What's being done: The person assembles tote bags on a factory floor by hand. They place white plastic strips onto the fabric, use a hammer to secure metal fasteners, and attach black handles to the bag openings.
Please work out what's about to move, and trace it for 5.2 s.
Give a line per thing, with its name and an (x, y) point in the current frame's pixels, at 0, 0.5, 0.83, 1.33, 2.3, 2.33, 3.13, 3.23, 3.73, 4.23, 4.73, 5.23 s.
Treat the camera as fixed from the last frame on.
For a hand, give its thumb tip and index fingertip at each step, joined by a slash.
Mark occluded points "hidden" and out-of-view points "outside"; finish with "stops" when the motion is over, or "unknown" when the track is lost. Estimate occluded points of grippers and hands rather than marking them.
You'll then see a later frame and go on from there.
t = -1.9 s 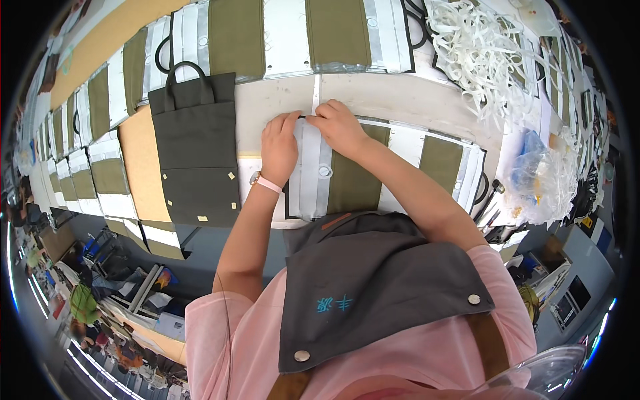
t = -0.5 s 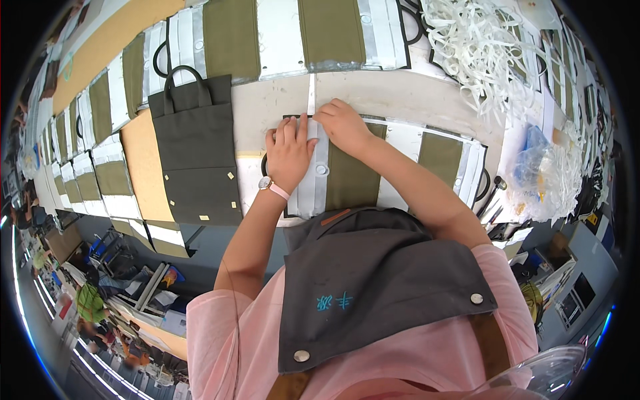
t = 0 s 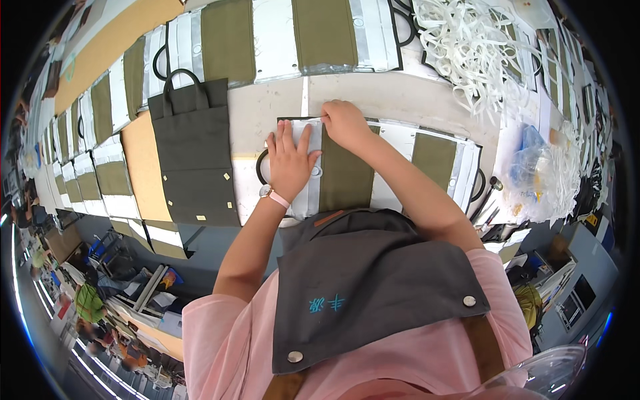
left hand: (317, 149)/(306, 124) (323, 147)/(313, 123) (318, 146)/(308, 122) (311, 145)/(305, 122) (328, 145)/(321, 123) (328, 145)/(321, 123) (332, 145)/(332, 124) (333, 144)/(333, 122) (331, 145)/(333, 125) (332, 144)/(336, 123) (331, 141)/(331, 118) (342, 148)/(344, 125)
right hand: (323, 120)/(325, 115) (320, 121)/(320, 116) (324, 126)/(321, 123) (327, 132)/(324, 126) (330, 125)/(329, 121) (331, 127)/(330, 123) (353, 123)/(349, 117) (351, 126)/(347, 120) (347, 126)/(346, 121) (343, 122)/(340, 118) (348, 137)/(343, 125) (361, 124)/(360, 119)

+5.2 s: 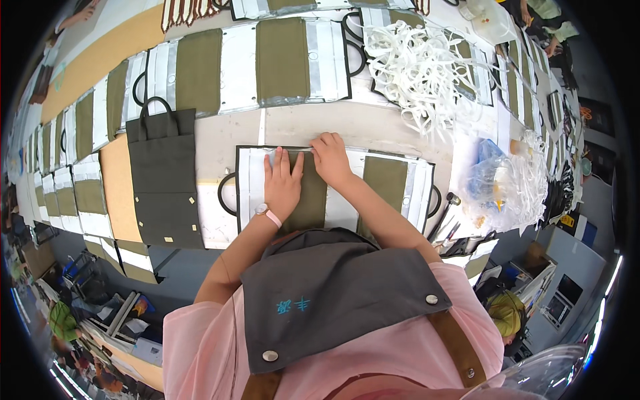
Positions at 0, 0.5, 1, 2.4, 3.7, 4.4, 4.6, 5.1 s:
left hand: (296, 174)/(298, 152) (301, 169)/(295, 147) (301, 175)/(300, 154) (310, 174)/(310, 152) (316, 166)/(321, 145) (329, 167)/(338, 150) (333, 171)/(340, 151) (334, 171)/(344, 150)
right hand: (315, 151)/(313, 146) (320, 161)/(311, 153) (316, 154)/(306, 146) (326, 168)/(324, 163) (339, 156)/(335, 148) (355, 162)/(348, 156) (362, 160)/(357, 154) (364, 166)/(362, 160)

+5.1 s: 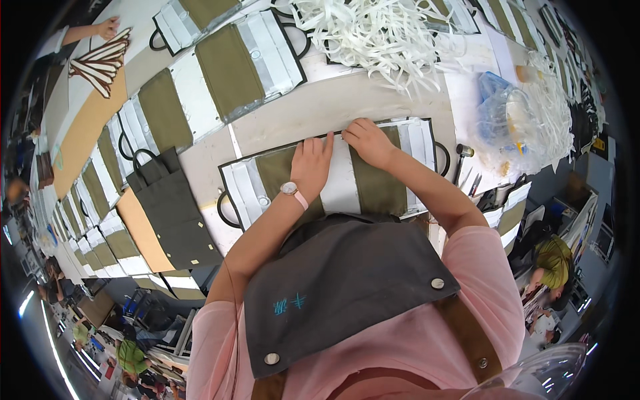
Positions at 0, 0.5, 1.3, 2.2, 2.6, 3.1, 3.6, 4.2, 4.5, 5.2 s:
left hand: (322, 157)/(325, 133) (338, 156)/(344, 135) (342, 148)/(349, 130) (343, 153)/(353, 133) (361, 154)/(356, 129) (360, 150)/(356, 123) (366, 155)/(362, 128) (367, 154)/(362, 130) (368, 153)/(372, 128) (377, 153)/(380, 128)
right hand: (353, 142)/(348, 137) (367, 132)/(362, 123) (370, 131)/(364, 126) (374, 140)/(367, 130) (376, 127)/(376, 124) (372, 117)/(368, 113) (377, 129)/(374, 127) (381, 137)/(371, 128) (394, 125)/(389, 121) (396, 138)/(390, 130)

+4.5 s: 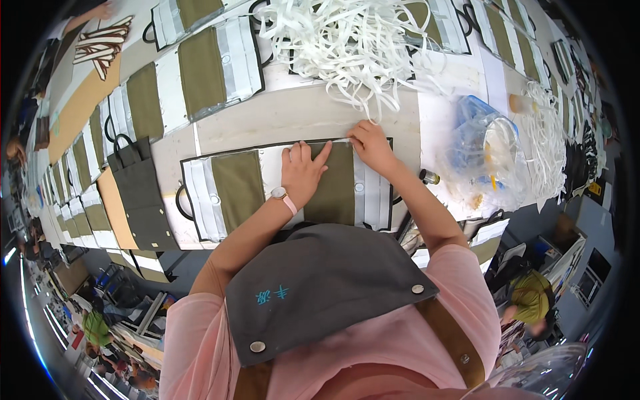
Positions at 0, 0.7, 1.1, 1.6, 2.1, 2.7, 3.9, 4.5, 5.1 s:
left hand: (323, 167)/(328, 143) (332, 168)/(337, 144) (329, 166)/(335, 142) (341, 164)/(352, 145) (342, 163)/(353, 140) (342, 161)/(352, 140) (345, 155)/(362, 139) (346, 156)/(363, 141) (320, 171)/(322, 145)
right hand: (354, 142)/(349, 137) (354, 156)/(349, 147) (358, 147)/(349, 138) (362, 140)/(360, 139) (366, 153)/(361, 145) (366, 154)/(364, 147) (375, 156)/(374, 143) (373, 160)/(373, 144) (360, 158)/(360, 141)

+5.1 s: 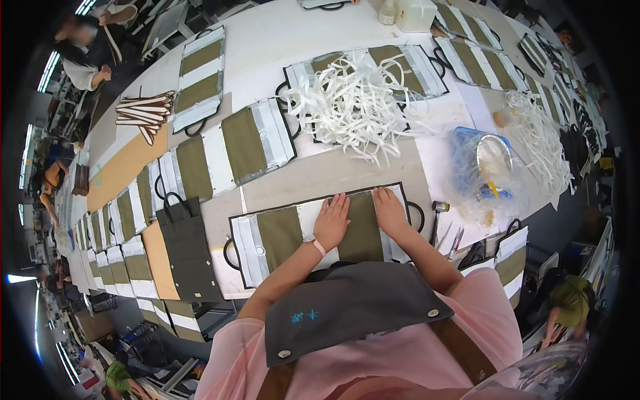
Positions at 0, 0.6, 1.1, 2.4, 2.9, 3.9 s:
olive and white bag panel with black handles: (200, 74) (200, 74) (200, 74) (207, 70) (226, 101) (212, 112)
left hand: (348, 221)/(347, 198) (321, 228)/(323, 216) (279, 213)/(280, 205) (200, 111)/(204, 109) (161, 142)/(162, 140) (183, 177)/(180, 176)

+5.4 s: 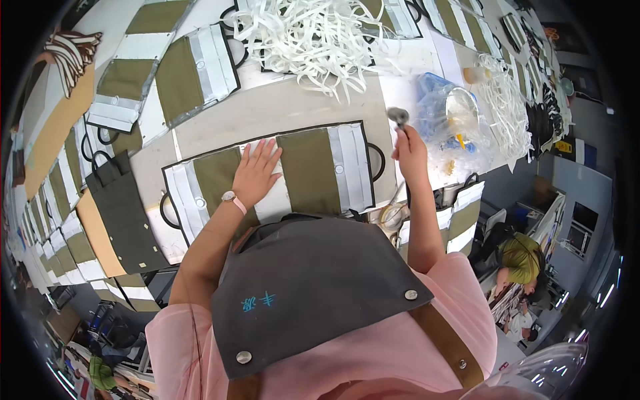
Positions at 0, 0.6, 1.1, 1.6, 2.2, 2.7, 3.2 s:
small black-handled hammer: (402, 126) (344, 133) (343, 139) (392, 160) stops
thin metal awl: (404, 183) (404, 183) (404, 183) (404, 183) (415, 179) (303, 147) (304, 147)
left hand: (277, 173)/(280, 148) (279, 173)/(283, 148) (280, 171)/(282, 149) (290, 173)/(296, 153) (289, 168)/(295, 148) (294, 169)/(298, 147) (294, 169)/(299, 146)
right hand: (396, 138)/(397, 138) (341, 131)/(349, 137) (343, 140)/(350, 147) (418, 174)/(419, 172) (406, 181)/(407, 164) (310, 154)/(311, 152) (311, 153)/(312, 152)

